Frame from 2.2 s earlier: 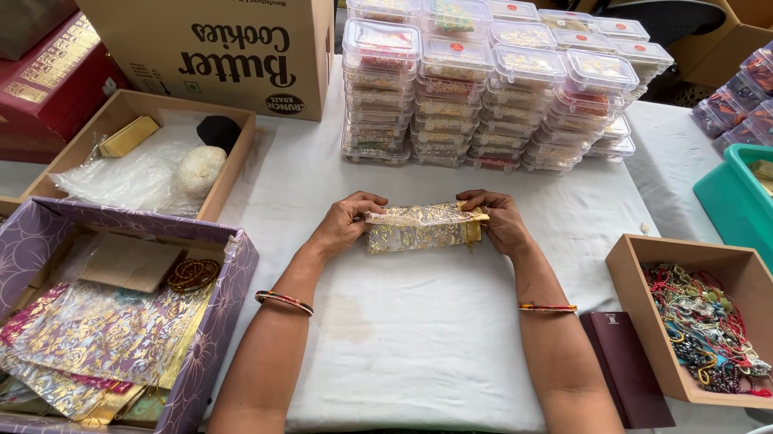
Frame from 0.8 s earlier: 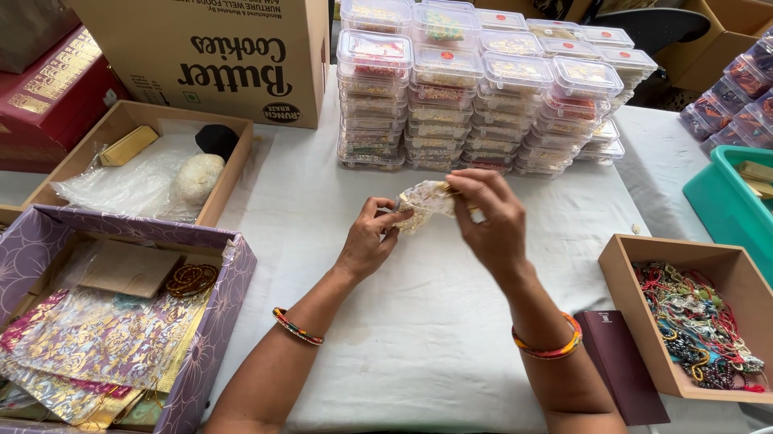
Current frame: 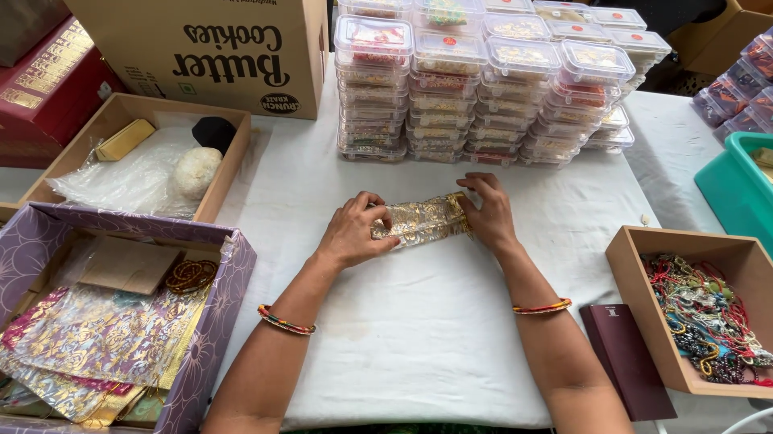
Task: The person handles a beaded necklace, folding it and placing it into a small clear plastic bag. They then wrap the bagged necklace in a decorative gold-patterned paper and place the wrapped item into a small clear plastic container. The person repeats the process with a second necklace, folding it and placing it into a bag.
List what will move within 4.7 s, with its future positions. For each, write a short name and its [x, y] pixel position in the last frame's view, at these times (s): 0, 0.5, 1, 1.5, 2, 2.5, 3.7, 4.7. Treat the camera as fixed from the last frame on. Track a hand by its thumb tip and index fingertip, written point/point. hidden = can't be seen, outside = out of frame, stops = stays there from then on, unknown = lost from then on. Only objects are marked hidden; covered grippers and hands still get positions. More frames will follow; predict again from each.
gold-patterned wrapping pouch: [423, 221] [416, 219] [415, 223] [423, 217] [428, 220] [428, 218] [394, 209] [405, 228]
left hand: [395, 241]/[385, 230] [394, 243]/[389, 234] [393, 243]/[391, 238] [398, 226]/[394, 226] [392, 234]/[388, 217] [400, 242]/[381, 190] [376, 209]/[377, 188] [376, 195]/[387, 202]
right hand: [460, 199]/[461, 180] [442, 226]/[439, 220] [422, 226]/[431, 194] [444, 211]/[467, 188] [462, 208]/[472, 183] [469, 203]/[482, 168] [393, 245]/[389, 245] [406, 233]/[408, 218]

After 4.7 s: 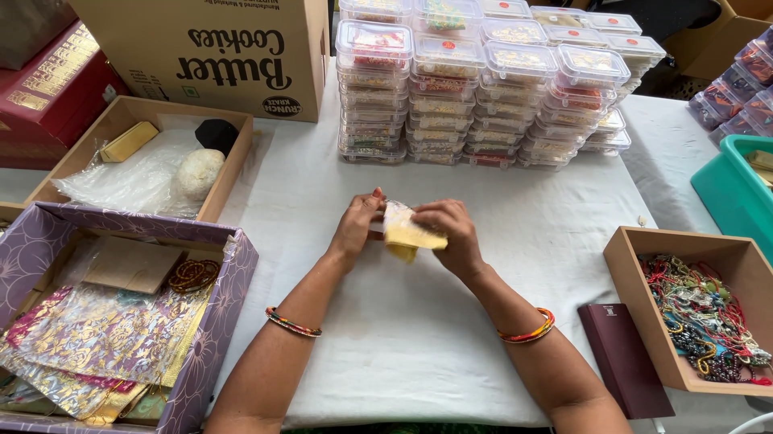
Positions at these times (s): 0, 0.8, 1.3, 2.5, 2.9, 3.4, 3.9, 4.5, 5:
gold-patterned wrapping pouch: [407, 230] [431, 199] [428, 200] [420, 233] [408, 227] [396, 234] [397, 230] [400, 232] [404, 225]
left hand: [378, 197]/[389, 204] [411, 228]/[396, 211] [409, 220]/[387, 208] [412, 235]/[417, 232] [403, 221]/[389, 196] [378, 230]/[387, 224] [388, 246]/[385, 228] [395, 221]/[389, 216] [390, 234]/[391, 227]
right hand: [408, 234]/[410, 220] [436, 209]/[435, 198] [436, 210]/[437, 198] [435, 208]/[439, 192] [424, 218]/[428, 201] [411, 245]/[399, 232] [399, 246]/[400, 222] [418, 221]/[414, 212] [416, 234]/[416, 223]

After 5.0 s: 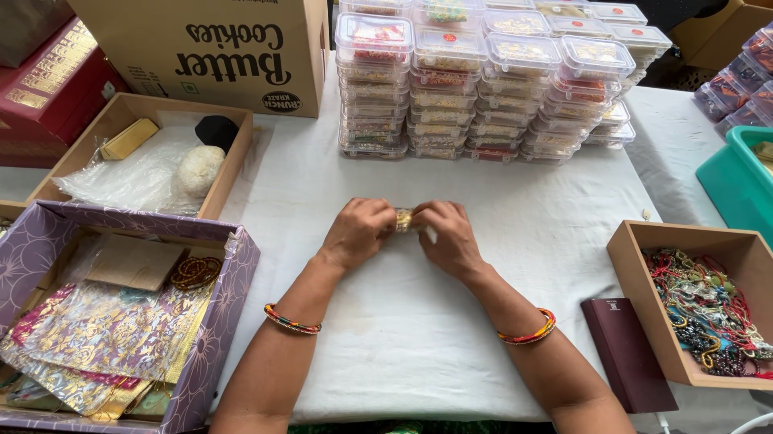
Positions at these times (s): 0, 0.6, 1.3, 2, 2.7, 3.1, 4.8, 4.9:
gold-patterned wrapping pouch: [403, 221] [401, 223] [402, 222] [407, 216] [389, 205] [391, 208] [414, 188] [416, 187]
left hand: [390, 230]/[390, 223] [387, 235]/[393, 227] [391, 235]/[396, 227] [394, 238]/[399, 222] [383, 194]/[376, 168] [379, 183]/[375, 167] unknown
right hand: [416, 230]/[415, 219] [407, 236]/[408, 232] [410, 233]/[408, 226] [404, 232]/[401, 212] [394, 199]/[389, 187] [398, 193]/[390, 190] [430, 175]/[427, 171] [431, 174]/[428, 170]

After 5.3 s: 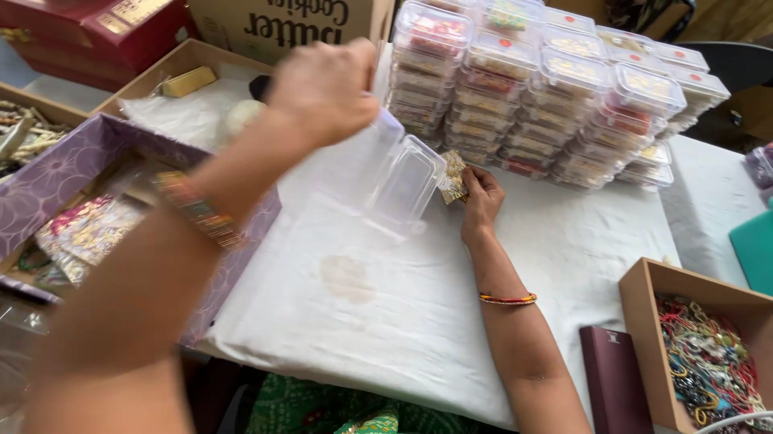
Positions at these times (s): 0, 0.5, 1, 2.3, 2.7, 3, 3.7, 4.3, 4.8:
gold-patterned wrapping pouch: [453, 176] [476, 153] [417, 184] [414, 193] [415, 197] [414, 198] [411, 198] [436, 169] [772, 130]
small clear plastic container: [374, 169] [411, 208] [414, 192] [415, 189] [415, 199] [414, 200] [411, 199] [436, 168] [772, 127]
left hand: [355, 91]/[356, 81] [410, 184]/[380, 170] [384, 177]/[380, 160] [420, 201]/[391, 128] [422, 210]/[404, 201] [407, 217]/[406, 201] [392, 232]/[408, 198] [418, 205]/[412, 153] [424, 212]/[417, 176]
right hand: [469, 169]/[467, 166] [490, 165]/[496, 155] [425, 180]/[426, 173] [418, 203]/[438, 165] [435, 186]/[428, 200] [425, 193]/[432, 200] [418, 227]/[425, 199] [436, 181]/[441, 167] [759, 141]/outside

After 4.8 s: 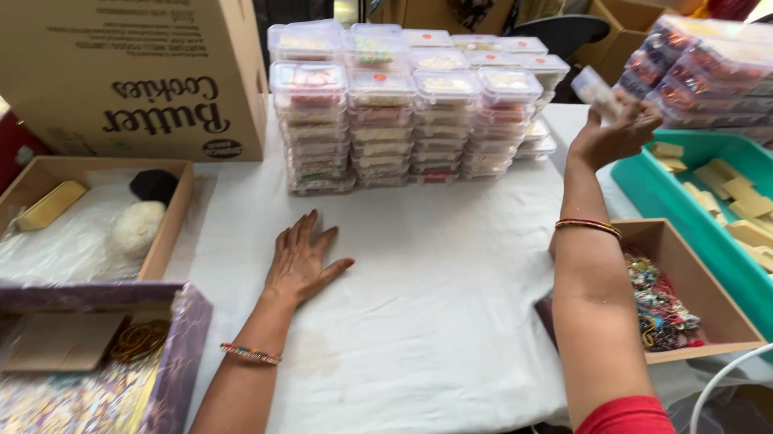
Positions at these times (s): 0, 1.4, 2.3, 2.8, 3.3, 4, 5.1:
dark and white beaded necklace: hidden hidden hidden hidden hidden [681, 186] [407, 257]
left hand: [353, 260]/[335, 226] [353, 268]/[338, 229] [349, 265]/[334, 235] [349, 265]/[334, 235] [349, 265]/[333, 236] [348, 266]/[333, 236] [384, 288]/[387, 259]
right hand: [596, 108]/[623, 94] [587, 121]/[592, 111] [633, 236]/[632, 229] [628, 247]/[639, 227] [630, 282]/[625, 267] outside/[766, 128] [414, 264]/[416, 256]

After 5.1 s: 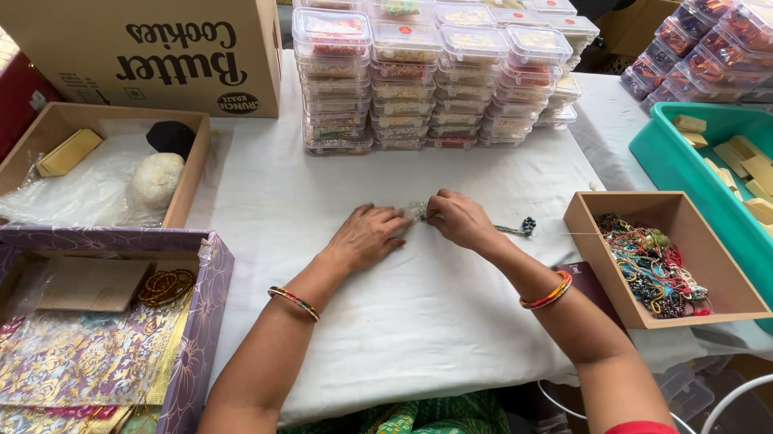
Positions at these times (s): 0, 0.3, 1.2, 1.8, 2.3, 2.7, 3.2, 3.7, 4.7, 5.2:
dark and white beaded necklace: [425, 212] [439, 176] [416, 197] [424, 190] [411, 201] [407, 193] [412, 199] [417, 199] stops
left hand: [402, 240]/[406, 213] [387, 216]/[394, 212] [399, 197]/[396, 191] [393, 187]/[405, 176] [401, 190]/[401, 184] [382, 169]/[400, 175] [379, 162]/[384, 164] [379, 191]/[382, 150] [403, 202]/[404, 184] [396, 205]/[402, 183]
right hand: [430, 220]/[433, 213] [450, 163]/[451, 157] [433, 193]/[418, 190] [435, 174]/[433, 170] [409, 205]/[411, 193] [410, 198]/[412, 192] [415, 193]/[417, 192] [420, 190]/[423, 187] [420, 204]/[410, 190] [420, 210]/[423, 205]

